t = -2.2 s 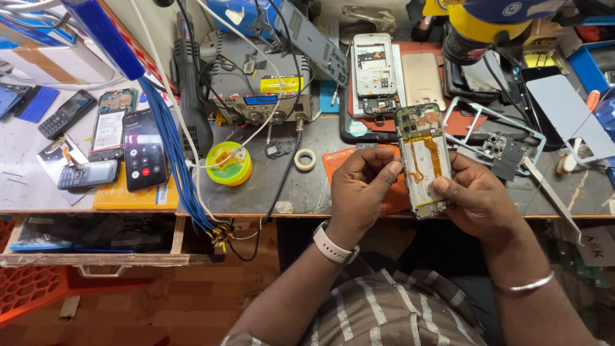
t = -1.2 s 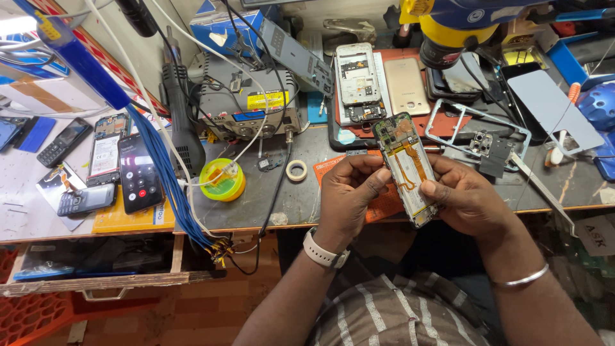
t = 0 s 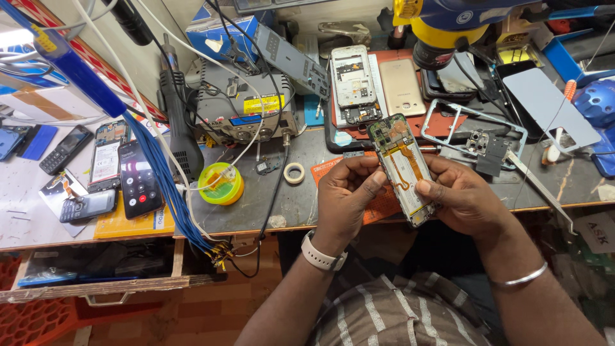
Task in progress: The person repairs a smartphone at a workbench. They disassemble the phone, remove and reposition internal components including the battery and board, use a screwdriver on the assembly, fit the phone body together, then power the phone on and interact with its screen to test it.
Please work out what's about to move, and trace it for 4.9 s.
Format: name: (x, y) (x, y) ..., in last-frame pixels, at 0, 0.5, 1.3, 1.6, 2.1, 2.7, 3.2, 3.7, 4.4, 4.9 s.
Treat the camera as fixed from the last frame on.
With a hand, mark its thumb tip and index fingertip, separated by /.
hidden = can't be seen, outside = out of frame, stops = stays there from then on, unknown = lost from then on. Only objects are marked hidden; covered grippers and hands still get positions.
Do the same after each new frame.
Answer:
opened smartphone body with orange flex cables: (404, 170) (403, 167) (405, 194) (402, 194) (384, 190) (377, 179) (365, 170) (364, 170) (358, 169) (367, 173)
left hand: (380, 175)/(377, 164) (383, 174)/(377, 162) (378, 192)/(365, 152) (371, 193)/(359, 175) (361, 194)/(358, 180) (359, 186)/(351, 174) (352, 178)/(344, 166) (353, 178)/(343, 165) (349, 176)/(352, 160) (348, 185)/(362, 168)
right hand: (423, 184)/(401, 163) (421, 183)/(399, 160) (429, 188)/(397, 189) (429, 170)/(394, 210) (396, 214)/(398, 183) (385, 184)/(387, 177) (378, 177)/(379, 168) (376, 176)/(376, 167) (370, 176)/(370, 167) (380, 185)/(372, 170)

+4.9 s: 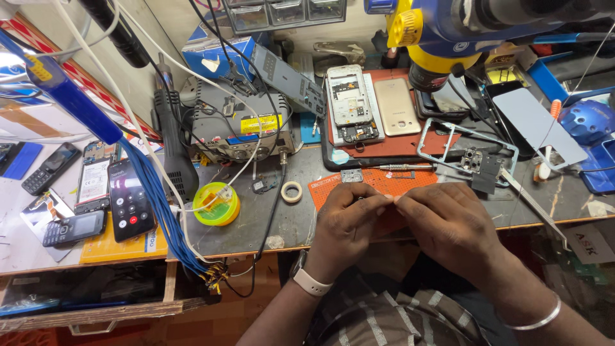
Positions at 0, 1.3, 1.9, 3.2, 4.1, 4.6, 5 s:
opened smartphone body with orange flex cables: (394, 202) (397, 205) (433, 211) (434, 216) (415, 206) (412, 208) (408, 216)
left hand: (373, 213)/(389, 197) (385, 211)/(395, 200) (400, 217)/(413, 208) (417, 237)/(396, 193) (410, 233)/(377, 182) (404, 226)/(373, 183) (399, 223)/(383, 205)
right hand: (406, 213)/(400, 200) (414, 217)/(404, 199) (504, 184)/(509, 169) (492, 226)/(481, 212) (459, 219)/(455, 206) (461, 224)/(451, 208) (442, 224)/(439, 207)

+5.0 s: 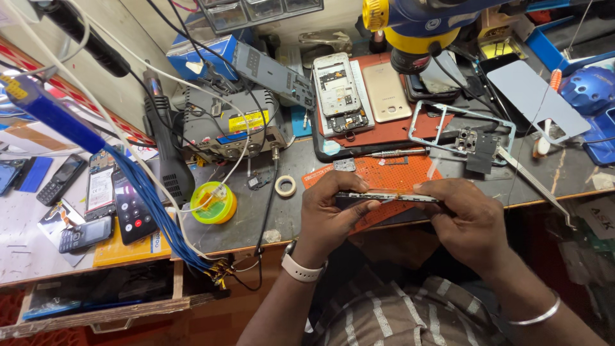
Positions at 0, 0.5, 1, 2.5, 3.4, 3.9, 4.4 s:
opened smartphone body with orange flex cables: (388, 197) (379, 194) (366, 196) (386, 192) (424, 214) (446, 210) (464, 250)
black motherboard cover plate: (477, 148) (477, 148) (477, 148) (477, 148) (517, 130) (453, 168) (473, 220)
light blue phone midframe: (461, 133) (461, 133) (461, 133) (461, 133) (480, 143) (469, 134) (469, 134)
left hand: (378, 205)/(362, 188) (377, 201)/(363, 188) (365, 201)/(351, 187) (376, 194)/(358, 187) (408, 216)/(390, 207) (434, 223)/(412, 212) (463, 278)/(428, 256)
right hand: (424, 204)/(419, 187) (391, 204)/(394, 190) (374, 203)/(382, 189) (482, 152)/(491, 137) (560, 156)/(561, 142) (497, 185)/(492, 174) (541, 209)/(494, 215)

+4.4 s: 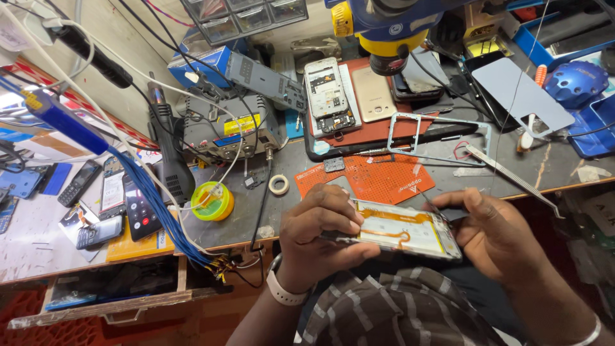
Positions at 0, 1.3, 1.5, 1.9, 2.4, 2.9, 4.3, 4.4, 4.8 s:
opened smartphone body with orange flex cables: (399, 231) (360, 178) (354, 175) (357, 186) (353, 192) (357, 192) (363, 197) stops
black motherboard cover plate: (437, 211) (398, 226) (425, 200) (399, 160) (352, 163) (341, 162) (343, 168) stops
left hand: (378, 247)/(350, 230) (321, 157)/(337, 157) (317, 156)/(333, 156) (324, 166)/(328, 144) (326, 181)/(323, 148) (325, 174)/(325, 148) (323, 166)/(338, 158) (321, 164)/(339, 158) (327, 168)/(339, 160)
right hand: (475, 196)/(441, 204) (394, 182)/(378, 196) (429, 184)/(425, 186) (409, 146)/(406, 140) (364, 151)/(362, 139) (347, 151)/(347, 143) (345, 159)/(348, 148) (347, 159)/(350, 149) (353, 155)/(352, 150)

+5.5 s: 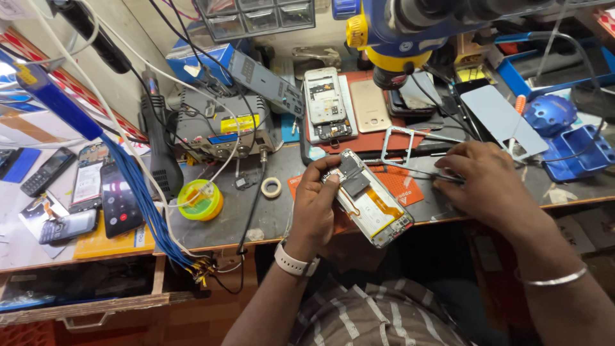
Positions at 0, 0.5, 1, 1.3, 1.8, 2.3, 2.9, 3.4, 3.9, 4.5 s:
opened smartphone body with orange flex cables: (369, 199) (378, 206) (372, 207) (369, 214) (382, 217) (384, 218) (388, 213) (389, 199) (384, 197) (383, 198)
black motherboard cover plate: (352, 178) (359, 183) (352, 184) (349, 190) (360, 196) (365, 194) (365, 192) (361, 179) (356, 177) (355, 176)
light blue phone midframe: (426, 152) (417, 145) (421, 152) (404, 174) (381, 184) (387, 181) (392, 183) (394, 176) (386, 176) (387, 177)
left hand: (335, 175)/(340, 159) (343, 183)/(348, 166) (337, 187)/(344, 168) (336, 189)/(341, 176) (356, 215)/(357, 180) (368, 226)/(365, 175) (373, 215)/(364, 180) (370, 194)/(366, 172) stops
right hand: (438, 182)/(441, 165) (443, 173)/(441, 161) (437, 183)/(433, 180) (423, 192)/(414, 170) (399, 202)/(396, 180) (403, 191)/(396, 178) (411, 196)/(406, 176) (411, 184)/(402, 169) (401, 187)/(399, 168) (404, 187)/(399, 168)

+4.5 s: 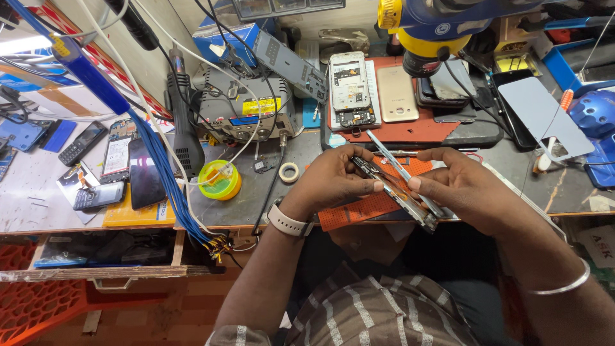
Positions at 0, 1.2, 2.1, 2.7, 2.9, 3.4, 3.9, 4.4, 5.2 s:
opened smartphone body with orange flex cables: (395, 192) (397, 183) (386, 173) (376, 171) (374, 170) (384, 173) (385, 172) (374, 154) (383, 154)
light blue phone midframe: (402, 171) (399, 167) (388, 163) (380, 162) (381, 163) (393, 155) (394, 160) (382, 146) (392, 144)
left hand: (378, 186)/(375, 162) (382, 175)/(370, 152) (375, 172)/(363, 147) (372, 170)/(359, 150) (372, 169)/(355, 147) (370, 168)/(358, 143) (365, 167)/(357, 150) (352, 154)/(345, 136) (393, 158)/(368, 140)
right hand: (417, 183)/(415, 163) (419, 183)/(409, 193) (393, 196)/(390, 172) (388, 196)/(382, 172) (387, 195)/(382, 173) (405, 188)/(401, 167) (414, 195)/(405, 173) (406, 181)/(398, 161) (415, 178)/(407, 158)

